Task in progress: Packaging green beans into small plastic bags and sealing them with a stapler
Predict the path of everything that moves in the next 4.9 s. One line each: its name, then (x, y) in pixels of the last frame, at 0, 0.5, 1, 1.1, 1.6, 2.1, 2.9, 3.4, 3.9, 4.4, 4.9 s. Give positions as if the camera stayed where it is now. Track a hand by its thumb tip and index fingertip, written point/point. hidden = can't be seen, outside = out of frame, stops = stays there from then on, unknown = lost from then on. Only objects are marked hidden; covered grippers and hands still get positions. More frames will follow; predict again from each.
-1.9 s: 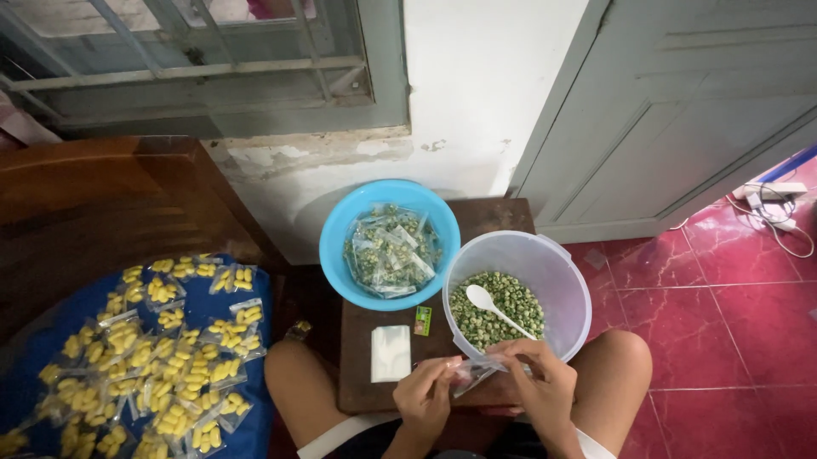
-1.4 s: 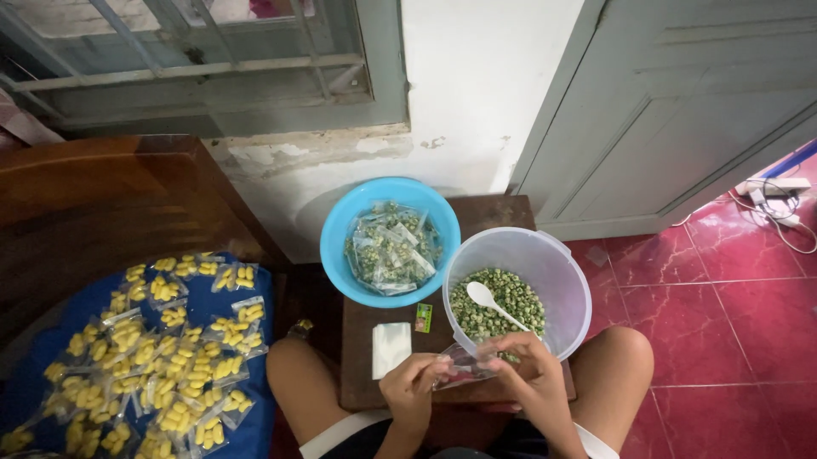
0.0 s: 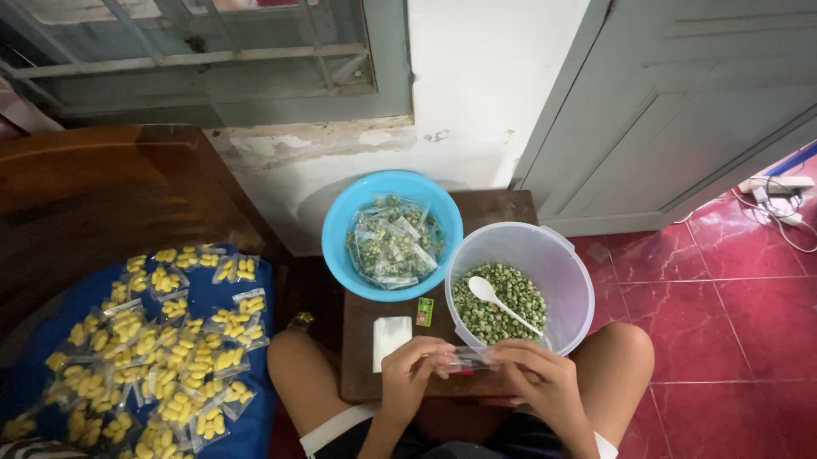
small clear plastic bag: (471, 358) (480, 366) (477, 373) (478, 373) (480, 375) (502, 365) (472, 391) (472, 389) (476, 392) (473, 393) (476, 384)
left hand: (441, 352)/(451, 348) (457, 370)/(462, 359) (462, 374)/(464, 359) (465, 379)/(467, 368) (466, 383)/(468, 369) (430, 358)/(437, 354) (468, 401)/(475, 371) (466, 412)/(476, 367) (469, 406)/(477, 384) (462, 394)/(478, 374) (460, 395)/(472, 369)
right hand: (503, 360)/(491, 358) (510, 367)/(492, 369) (505, 376)/(486, 374) (504, 380)/(489, 377) (501, 380)/(487, 376) (517, 385)/(520, 353) (487, 405)/(479, 379) (496, 406)/(486, 378) (484, 408)/(474, 379) (480, 403)/(469, 376) (485, 398)/(471, 371)

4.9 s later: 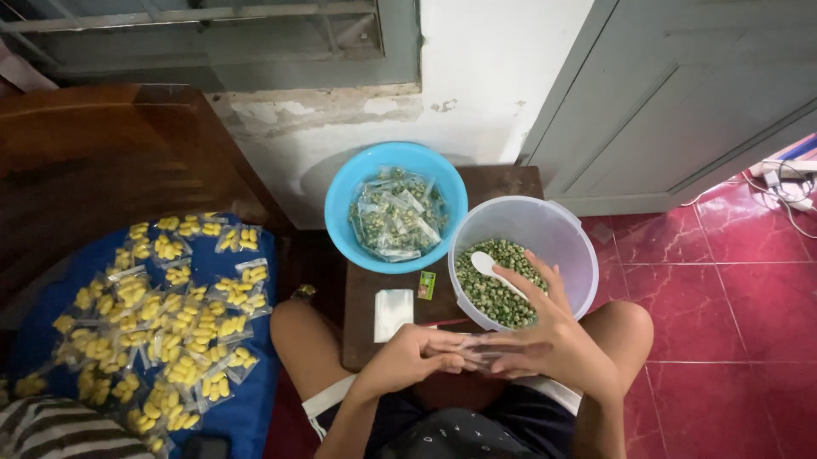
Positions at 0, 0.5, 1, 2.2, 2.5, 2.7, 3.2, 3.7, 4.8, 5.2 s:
small clear plastic bag: (481, 352) (503, 321) (506, 326) (449, 305) (443, 305) (443, 303) (447, 302) (447, 301) stops
white plastic spoon: (499, 277) (499, 277) (499, 277) (499, 277) (501, 270) (501, 255) (511, 243) (499, 245) (526, 241) (546, 254)
left hand: (465, 362)/(477, 338) (468, 350)/(473, 298) (483, 334)/(490, 312) (430, 311)/(442, 296) (418, 314)/(430, 301) (420, 315)/(428, 300) (427, 310)/(438, 300) (426, 312)/(436, 301) (427, 308)/(438, 294) (436, 306)/(444, 289)
right hand: (490, 365)/(477, 339) (530, 338)/(522, 313) (517, 337)/(506, 314) (508, 284)/(534, 283) (505, 292)/(513, 276) (511, 274)/(512, 268) (520, 264)/(522, 256) (511, 252)/(512, 253) (558, 244)/(532, 250) (576, 254)/(546, 257)

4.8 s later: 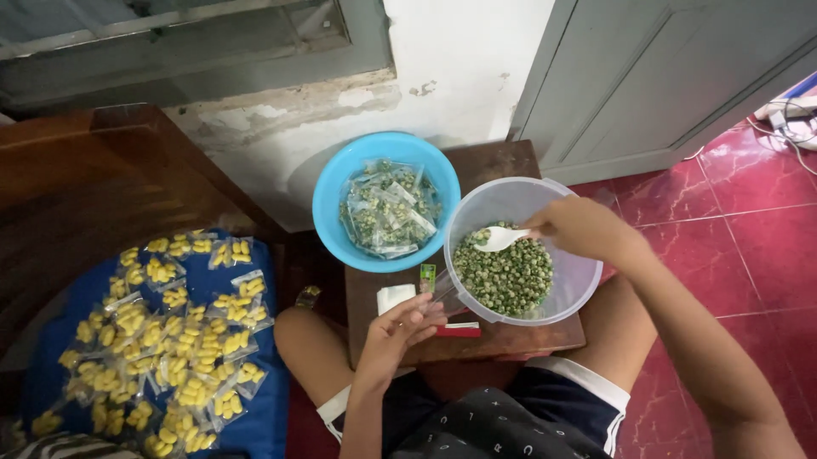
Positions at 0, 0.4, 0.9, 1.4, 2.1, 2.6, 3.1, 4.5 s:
small clear plastic bag: (440, 300) (444, 297) (455, 302) (456, 301) (460, 307) (453, 307) (463, 309) (424, 308)
white plastic spoon: (514, 235) (533, 255) (488, 282) (476, 301) (478, 300) (490, 294) (478, 323) (528, 230)
left hand: (421, 312)/(432, 294) (429, 310)/(437, 289) (451, 303)/(458, 278) (437, 303)/(462, 288) (464, 325)/(470, 298) (462, 316)/(460, 287) (465, 320)/(462, 288) (429, 308)/(432, 284)
right hand: (552, 227)/(526, 235) (570, 241)/(539, 246) (534, 269)/(522, 273) (512, 287)/(501, 287) (506, 284)/(509, 290) (514, 286)/(516, 275) (486, 317)/(480, 316) (550, 212)/(562, 205)

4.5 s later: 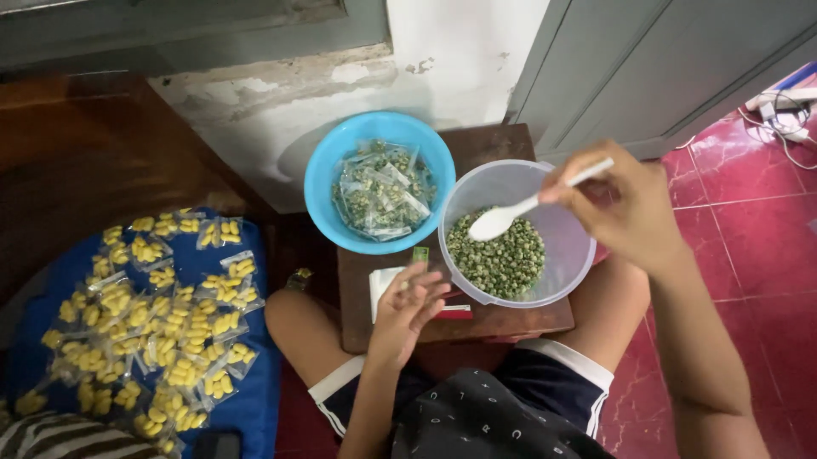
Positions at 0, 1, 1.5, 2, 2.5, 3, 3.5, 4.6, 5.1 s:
small clear plastic bag: (416, 288) (421, 290) (423, 290) (417, 289) (421, 287) (420, 293) (420, 293) (443, 301) (454, 296)
white plastic spoon: (526, 205) (482, 231) (482, 251) (493, 246) (491, 252) (492, 246) (491, 245) (533, 219) (498, 250)
left hand: (422, 288)/(425, 265) (400, 283)/(416, 276) (403, 283)/(418, 278) (396, 282)/(411, 277) (402, 282)/(416, 278) (397, 287)/(413, 281) (397, 288)/(414, 283) (442, 301)/(448, 280) (433, 286)/(458, 274)
right hand: (546, 191)/(559, 183) (480, 218)/(477, 223) (477, 239)/(480, 245) (488, 221)/(485, 227) (485, 244)/(485, 251) (492, 225)/(486, 230) (491, 222)/(487, 225) (552, 185)/(545, 190) (519, 241)/(511, 238)

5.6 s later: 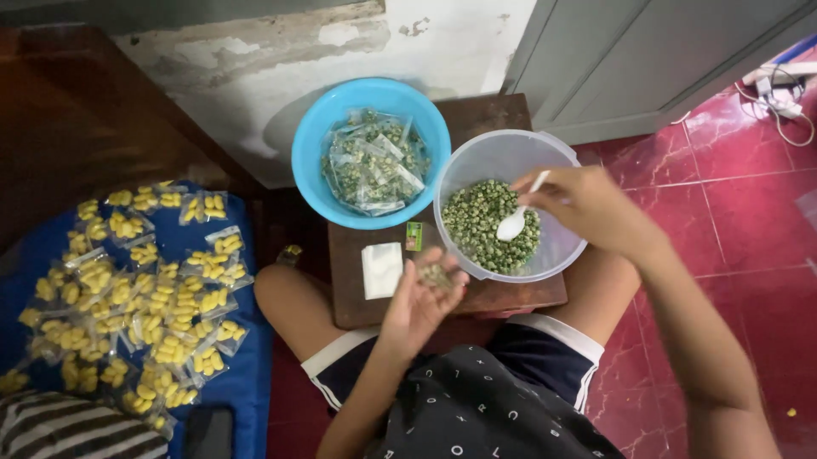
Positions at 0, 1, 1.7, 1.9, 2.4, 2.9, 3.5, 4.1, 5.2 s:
small clear plastic bag: (434, 274) (468, 217) (488, 233) (485, 227) (492, 229) (489, 230) (494, 232) (487, 232) (488, 222)
white plastic spoon: (522, 209) (490, 222) stops
left hand: (411, 266)/(440, 250) (434, 215)/(452, 179) (486, 242)/(476, 219) (487, 244)/(474, 209) (480, 233)/(483, 213) (463, 225)/(472, 213) (473, 241)/(480, 214) (465, 234)/(470, 201) (476, 229)/(476, 196)
right hand: (521, 204)/(519, 194) (485, 222)/(485, 213) (500, 244)/(500, 241) (496, 243)/(494, 229) (497, 233)/(505, 206) (513, 222)/(509, 221) (525, 232)/(512, 220) (503, 245)/(510, 226) (500, 227)/(505, 207)

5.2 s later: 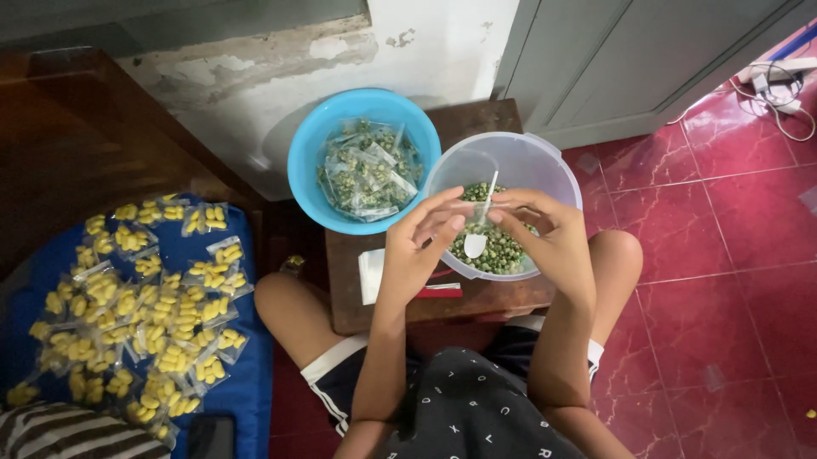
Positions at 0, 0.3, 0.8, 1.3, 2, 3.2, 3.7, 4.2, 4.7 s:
small clear plastic bag: (475, 213) (477, 216) (479, 228) (482, 239) (485, 244) (484, 191) (491, 173) (499, 176) (500, 177)
left hand: (463, 219)/(463, 188) (467, 217)/(469, 204) (466, 224)/(466, 212) (465, 233)/(467, 220) (465, 236)/(470, 234) (482, 194)/(481, 178) (481, 167)/(487, 156) (487, 167)/(495, 159) (496, 169)/(502, 157)
right hand: (488, 217)/(492, 198) (487, 222)/(492, 202) (492, 225)/(496, 210) (499, 234)/(501, 226) (506, 236)/(503, 234) (498, 186)/(501, 175) (502, 173)/(505, 164) (511, 173)/(513, 165) (511, 172)/(510, 167)

